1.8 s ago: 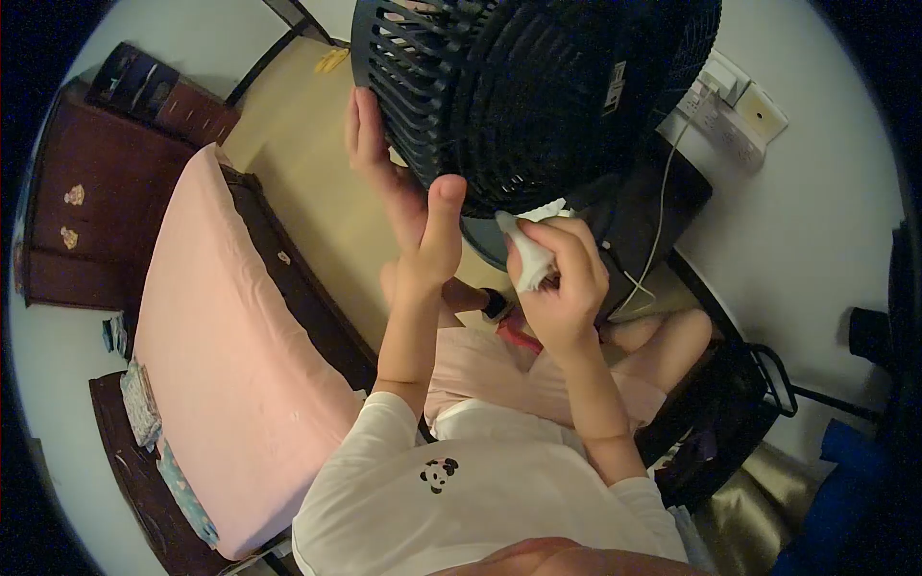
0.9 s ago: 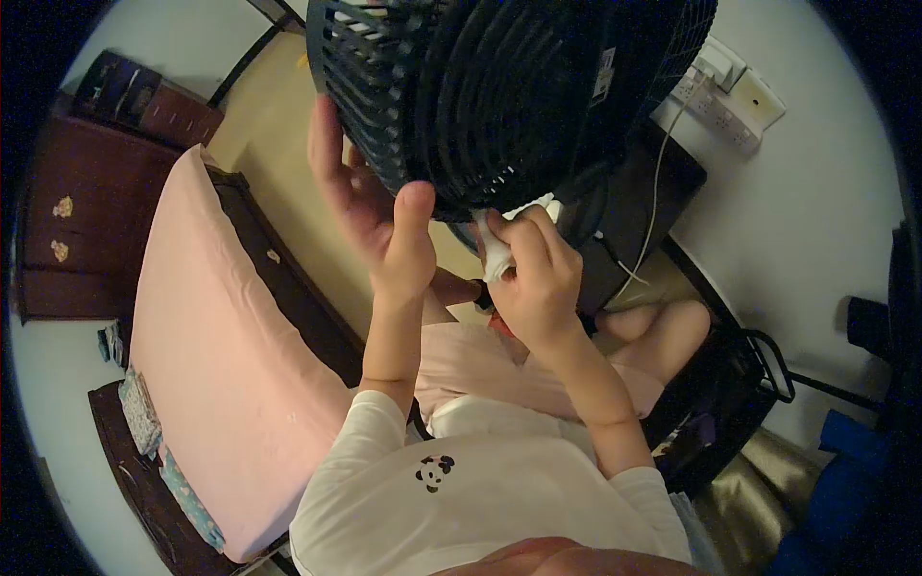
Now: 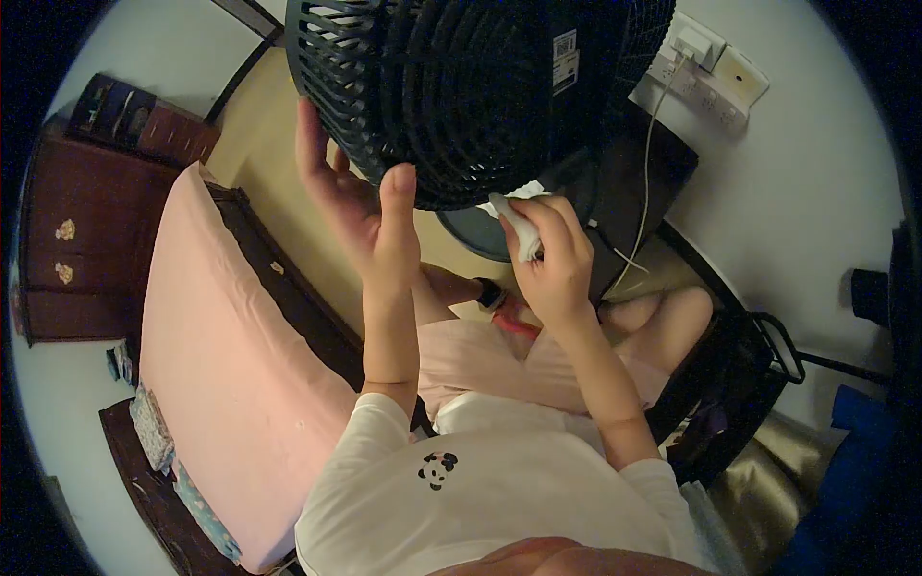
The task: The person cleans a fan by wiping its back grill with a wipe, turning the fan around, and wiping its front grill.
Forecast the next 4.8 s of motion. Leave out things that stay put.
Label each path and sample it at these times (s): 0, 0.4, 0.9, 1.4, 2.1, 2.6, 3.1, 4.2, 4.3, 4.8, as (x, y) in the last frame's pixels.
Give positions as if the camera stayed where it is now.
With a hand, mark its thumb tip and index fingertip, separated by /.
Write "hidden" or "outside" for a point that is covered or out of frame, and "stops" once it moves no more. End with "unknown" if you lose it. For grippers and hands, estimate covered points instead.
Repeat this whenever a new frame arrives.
white cleaning wipe: (523, 232) (493, 231) (506, 227) (546, 221) (538, 213) (545, 226) (527, 217) (535, 205) stops
right hand: (508, 221)/(518, 206) (479, 218)/(490, 203) (496, 216)/(497, 201) (549, 228)/(548, 200) (534, 211)/(538, 185) (541, 222)/(544, 197) (531, 217)/(532, 188) (537, 209)/(528, 178) (540, 208)/(534, 178) (540, 205)/(537, 177)

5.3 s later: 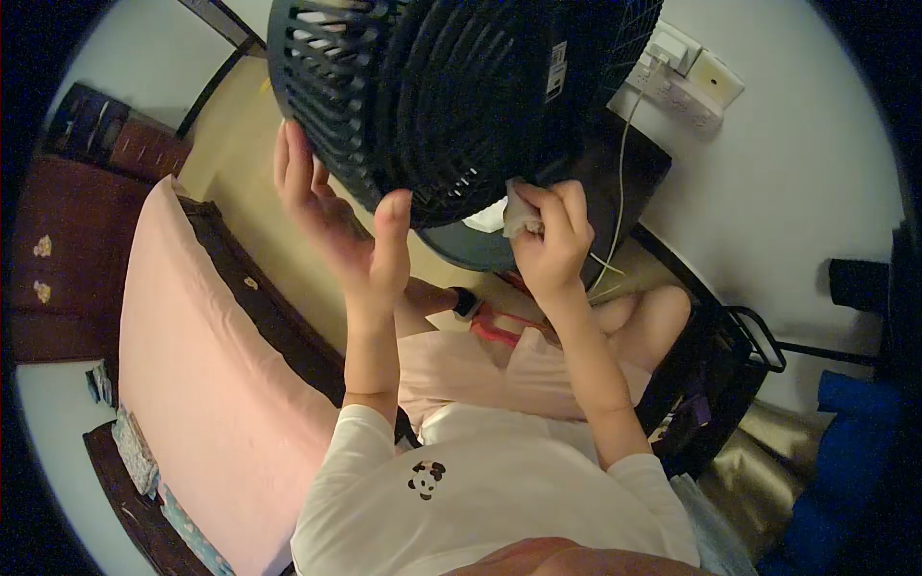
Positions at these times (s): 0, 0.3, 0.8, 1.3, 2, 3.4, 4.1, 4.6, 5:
white cleaning wipe: (519, 212) (508, 222) (517, 212) (521, 206) (524, 204) (511, 206) (551, 232) (514, 221) (506, 217)
right hand: (518, 206)/(520, 187) (501, 220)/(505, 199) (528, 217)/(522, 192) (520, 207)/(517, 179) (523, 211)/(522, 180) (496, 191)/(506, 175) (527, 215)/(545, 200) (504, 214)/(511, 190) (501, 216)/(499, 187)

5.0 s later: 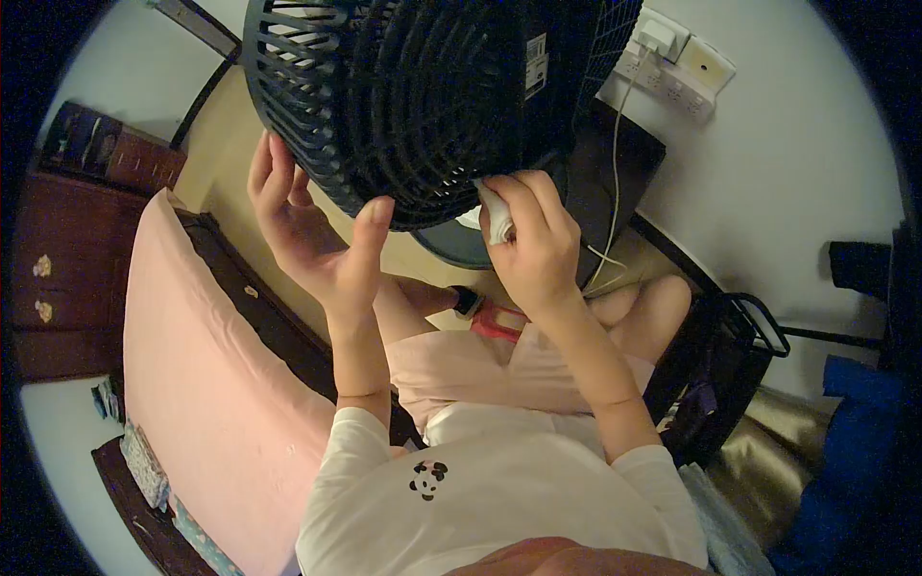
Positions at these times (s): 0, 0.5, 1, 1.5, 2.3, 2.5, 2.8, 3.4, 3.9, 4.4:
white cleaning wipe: (497, 215) (504, 206) (538, 214) (501, 204) (510, 234) (504, 220) (490, 228) (479, 230) (493, 229) (465, 228)
right hand: (492, 214)/(488, 184) (486, 198)/(491, 177) (508, 203)/(522, 183) (499, 198)/(497, 176) (505, 234)/(508, 209) (495, 217)/(500, 192) (480, 213)/(484, 196) (464, 220)/(468, 198) (468, 216)/(478, 196) (446, 210)/(451, 190)

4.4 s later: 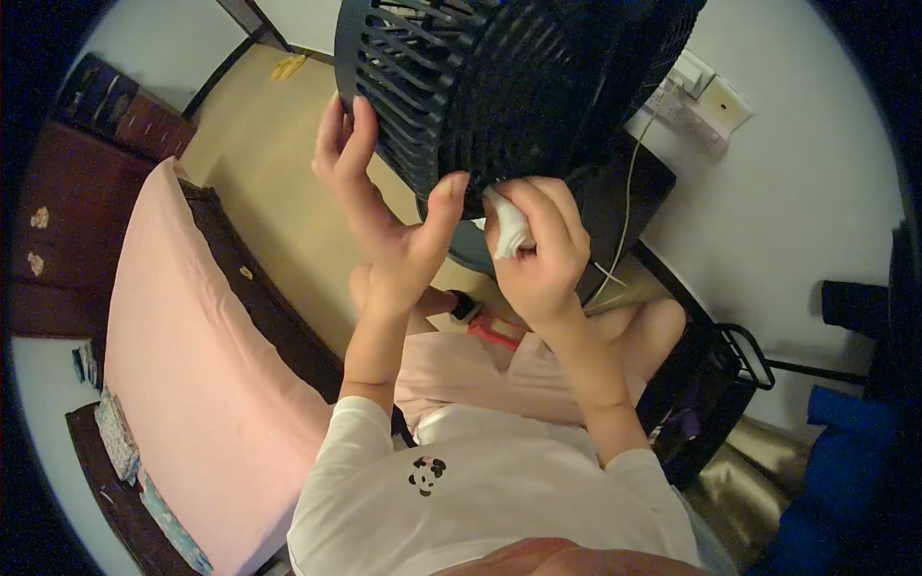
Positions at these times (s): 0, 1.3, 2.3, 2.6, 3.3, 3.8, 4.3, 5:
white cleaning wipe: (509, 225) (525, 236) (514, 243) (558, 214) (547, 200) (546, 199) (550, 203) (546, 207)
left hand: (465, 172)/(357, 103) outside outside unknown
right hand: (490, 206)/(502, 187) (496, 223)/(511, 205) (489, 221)/(501, 207) (529, 197)/(544, 181) (517, 184)/(529, 163) (518, 183)/(532, 166) (525, 186)/(538, 170) (525, 191)/(536, 173)

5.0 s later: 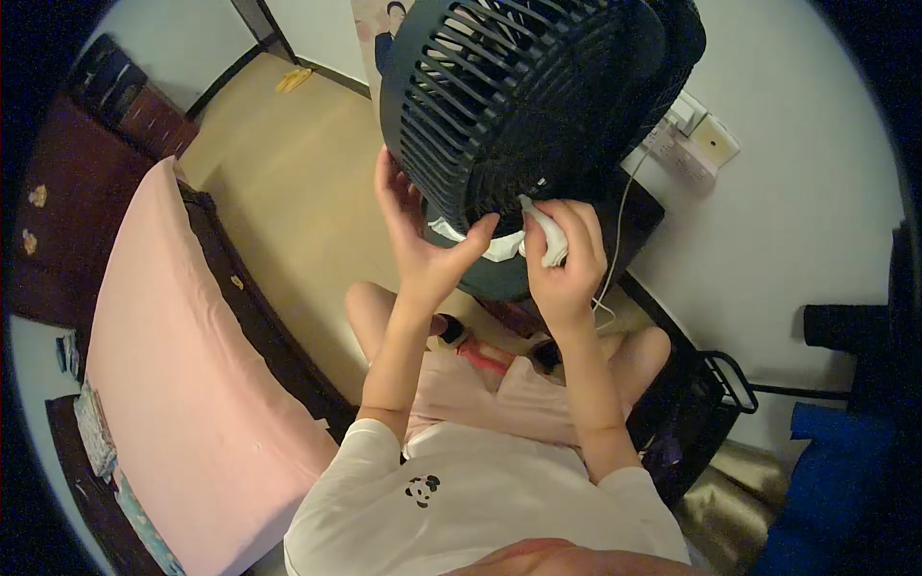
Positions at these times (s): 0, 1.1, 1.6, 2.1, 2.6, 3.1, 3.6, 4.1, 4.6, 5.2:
white cleaning wipe: (550, 235) (570, 239) (556, 212) (564, 217) (590, 246) (488, 123) (599, 189) (516, 230) (551, 287) (568, 293)
left hand: (495, 219)/(387, 143) (500, 222)/(376, 145) (502, 225)/(419, 172) (507, 227)/(425, 169) (356, 229)/(387, 187) (378, 160)/(404, 152) (381, 155)/(399, 140) (373, 157)/(388, 159) (419, 288)/(433, 292) (498, 324)/(516, 314)
right hand: (532, 219)/(544, 204) (547, 215)/(565, 201) (535, 195)/(551, 177) (542, 201)/(556, 182) (582, 258)/(614, 231) (507, 157)/(502, 135) (620, 217)/(613, 199) (517, 248)/(513, 236) (558, 291)/(565, 271) (580, 295)/(585, 275)

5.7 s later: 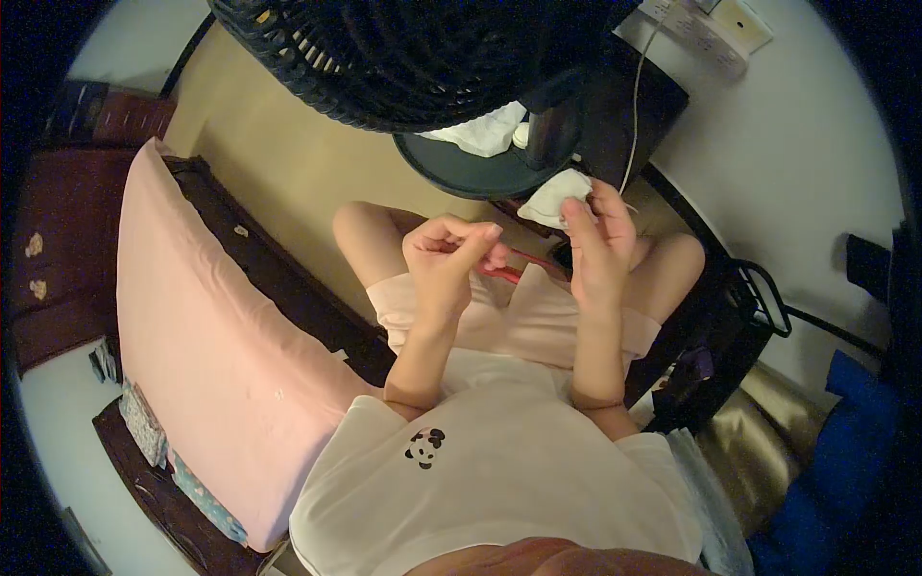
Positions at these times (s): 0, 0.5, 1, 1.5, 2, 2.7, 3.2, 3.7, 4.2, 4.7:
white cleaning wipe: (556, 199) (544, 193) (525, 204) (510, 223) (518, 264) (491, 228) (249, 28) hidden hidden hidden
left hand: (475, 224)/(488, 231) (533, 231)/(520, 182) (492, 217)/(482, 201) (479, 206)/(482, 198) (510, 251)/(517, 230) (454, 246)/(480, 202) (327, 118)/(263, 53) unknown
right hand: (566, 204)/(574, 179) (553, 200)/(558, 178) (547, 212)/(550, 198) (533, 239)/(532, 198) (548, 242)/(547, 230) (537, 238)/(538, 186) (507, 130)/(549, 100) (512, 133)/(532, 116) (507, 137)/(543, 115) (520, 141)/(550, 115)

